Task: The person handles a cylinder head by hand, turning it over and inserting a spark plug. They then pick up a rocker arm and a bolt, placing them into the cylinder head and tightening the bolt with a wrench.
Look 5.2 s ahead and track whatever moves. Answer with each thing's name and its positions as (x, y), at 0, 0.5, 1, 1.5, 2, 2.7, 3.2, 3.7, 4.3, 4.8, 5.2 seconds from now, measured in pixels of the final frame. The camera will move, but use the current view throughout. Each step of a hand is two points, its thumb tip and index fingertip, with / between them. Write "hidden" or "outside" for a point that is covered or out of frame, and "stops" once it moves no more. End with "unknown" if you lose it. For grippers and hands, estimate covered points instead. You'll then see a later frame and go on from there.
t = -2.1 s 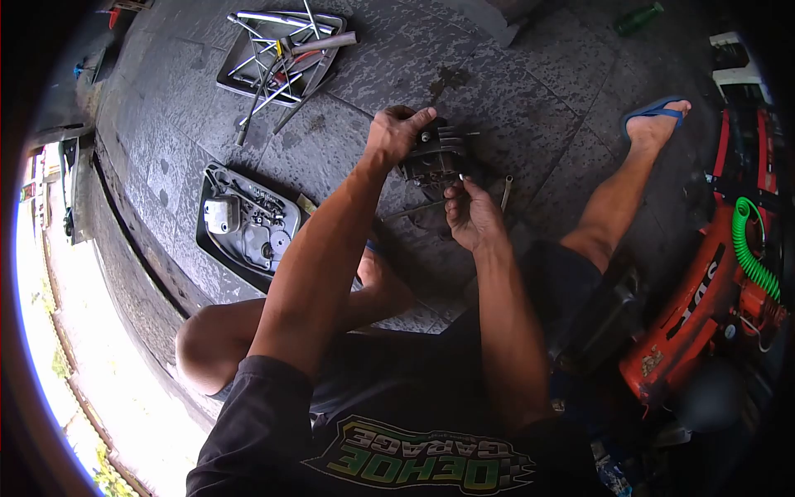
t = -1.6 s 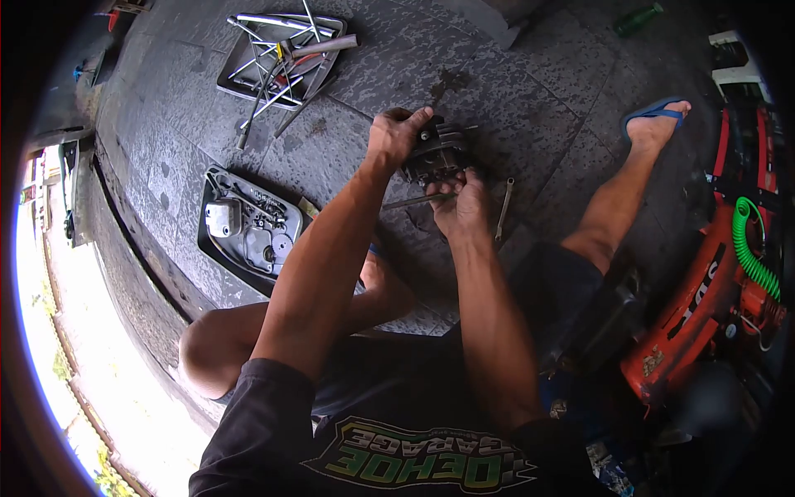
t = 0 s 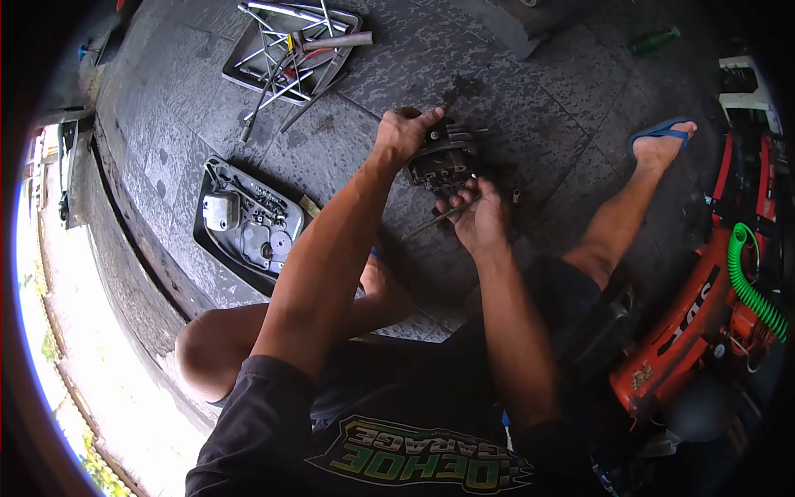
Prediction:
dark finned cylinder head: (442, 158) (447, 165) (448, 166) (445, 162) (448, 165) (461, 183) (444, 176) (491, 183) (468, 206) stops
L-shaped wrench with green shaft: (441, 219) (471, 200) (477, 190) (450, 223) (453, 212) (482, 207) (440, 236) (446, 350) (447, 419) hidden hidden
left hand: (443, 107)/(430, 121) (447, 121)/(432, 136) (444, 119)/(430, 133) (444, 112)/(431, 127) (446, 118)/(430, 134) (453, 140)/(435, 152) (451, 161)/(437, 162) (494, 216)/(494, 170) (527, 191)/(528, 171) (509, 183)/(507, 164) (512, 186)/(509, 166)
right hand: (481, 174)/(472, 181) (482, 181)/(486, 185) (478, 178)/(473, 192) (486, 173)/(480, 188) (485, 176)/(485, 183) (489, 193)/(496, 201) (493, 195)/(467, 207) (536, 214)/(517, 215) (453, 418)/(450, 419) (452, 400)/(447, 407) (454, 400)/(445, 405)

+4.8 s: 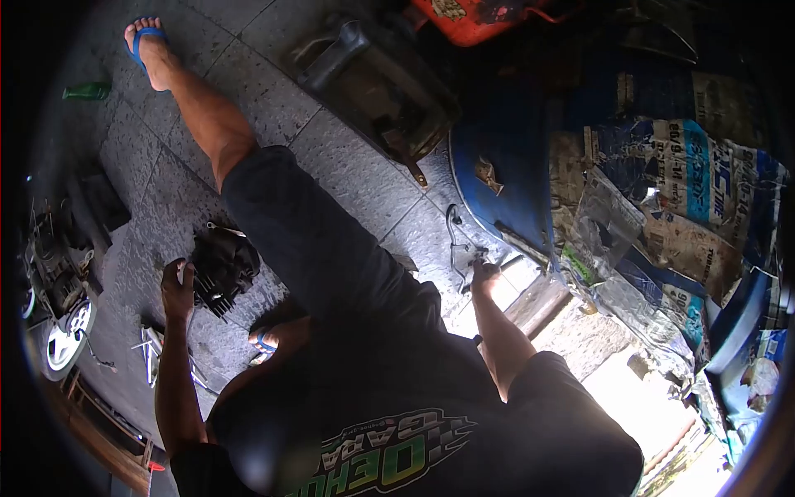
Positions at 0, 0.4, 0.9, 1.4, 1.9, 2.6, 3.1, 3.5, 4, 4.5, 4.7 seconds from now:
silver ring spanner: (227, 230) (227, 230) (227, 230) (227, 230) (227, 230) (181, 300) (142, 391) (148, 394) (139, 415) (147, 405) (147, 407)
small dark rocker arm: hidden hidden hidden (133, 334) (129, 367) (120, 384) (116, 397) (121, 396) (117, 399) stops
left hand: (189, 262)/(182, 257) (188, 262)/(182, 257) (202, 252)/(196, 246) (121, 337)/(137, 319) (118, 375)/(126, 357) (122, 390)/(114, 375) (121, 403)/(110, 388) (126, 403)/(113, 387) (120, 406)/(110, 390) (127, 408)/(114, 392) (127, 410)/(113, 394)
right hand: (473, 257)/(482, 263) (474, 255)/(478, 265) (485, 269)/(485, 272) (149, 333)/(139, 318) (230, 207)/(231, 202) (227, 228)/(230, 223) (146, 396)/(151, 397) (153, 400)/(156, 399) (131, 410)/(127, 398) (139, 401)/(127, 385) (139, 403)/(130, 388)

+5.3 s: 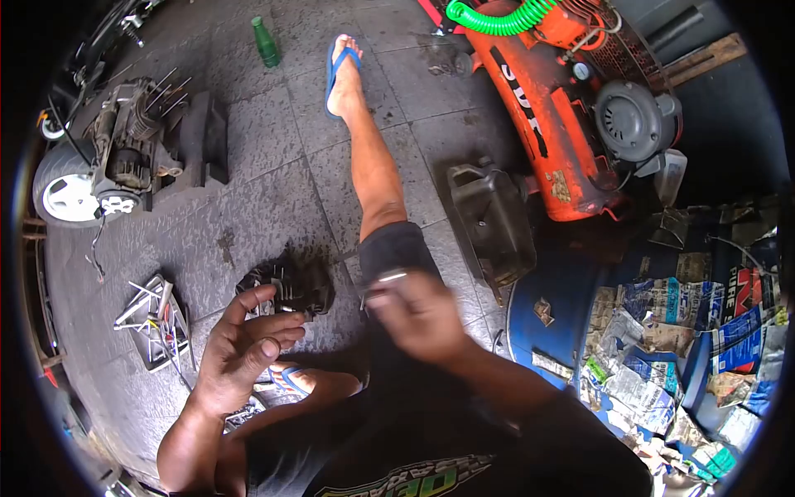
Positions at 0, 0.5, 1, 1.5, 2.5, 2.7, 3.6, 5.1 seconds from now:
dark finned cylinder head: (276, 288) (276, 288) (276, 288) (276, 288) (276, 288) (276, 288) (237, 303) (242, 322)
L-shaped wrench with green shaft: hidden hidden hidden hidden (366, 290) (366, 290) (366, 290) (263, 287)
silver ring spanner: (386, 283) hidden hidden hidden hidden hidden (291, 266) hidden
small dark rocker arm: (276, 317) (273, 299) (237, 300) (240, 294) (227, 290) (239, 310) hidden hidden
left hand: (272, 340)/(270, 291) (270, 295)/(274, 280) (232, 301)/(233, 284) (241, 296)/(241, 281) (230, 290)/(227, 284) (247, 309)/(239, 297) (258, 309)/(232, 298) (254, 322)/(239, 317)
right hand: (380, 295)/(383, 287) (489, 344)/(494, 346) (477, 205)/(490, 214) (497, 233)/(503, 236) (334, 43)/(332, 41) (399, 220)/(395, 205) (285, 259)/(291, 261) (256, 294)/(261, 290)

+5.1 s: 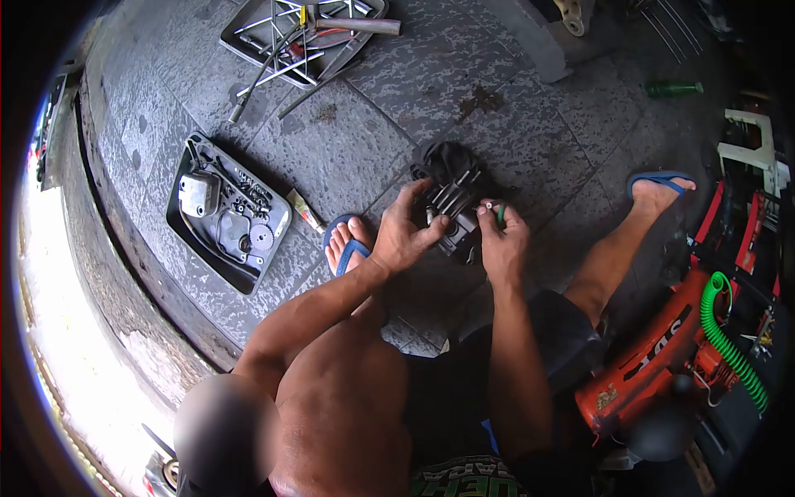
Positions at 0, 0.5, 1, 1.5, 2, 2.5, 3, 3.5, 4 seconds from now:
L-shaped wrench with green shaft: (501, 216) (495, 256) (481, 263) (481, 266) (482, 262) (492, 266) (509, 259) (529, 250) (503, 271)
left hand: (446, 217)/(429, 178) (450, 212)/(427, 177) (448, 212)/(427, 178) (448, 213)/(427, 178) (450, 218)/(428, 179) (450, 222)/(428, 182) (452, 229)/(431, 186) (455, 232)/(435, 188) unknown
right hand: (483, 204)/(484, 203) (506, 214)/(492, 216) (512, 220)/(494, 224) (514, 220)/(499, 223) (511, 222)/(496, 223) (511, 225)/(498, 225) (515, 226)/(504, 228) (518, 225)/(506, 226) (511, 231)/(499, 237)

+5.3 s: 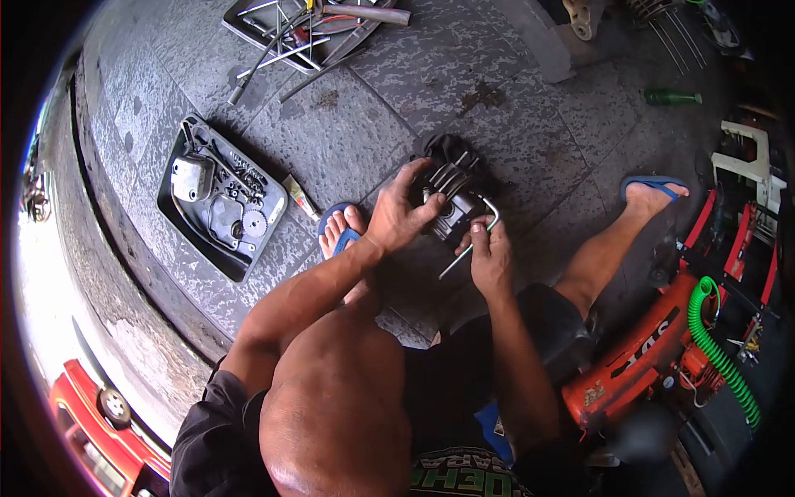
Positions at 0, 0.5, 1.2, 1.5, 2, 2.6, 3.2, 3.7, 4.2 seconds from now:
dark finned cylinder head: (451, 201) (447, 204) (458, 194) (457, 194) (441, 196) (451, 197) (443, 195) (439, 186) (439, 186)
L-shaped wrench with green shaft: (471, 246) (484, 221) (488, 212) (483, 201) (481, 195) (501, 188) (514, 161) (450, 179) (464, 224)
left hand: (444, 196)/(426, 159) (457, 167)/(460, 159) (468, 195)/(473, 177) (468, 190)/(472, 177) (470, 172)/(479, 172) (473, 194)/(475, 184) (471, 184)/(478, 172) (428, 193)/(414, 185) (432, 235)/(426, 231)
right hand: (477, 221)/(474, 220) (488, 227)/(494, 223) (496, 196)/(481, 212) (490, 191)/(478, 207) (484, 189)/(484, 206) (538, 168)/(539, 173) (501, 160)/(500, 172) (460, 190)/(460, 179) (493, 199)/(476, 211)

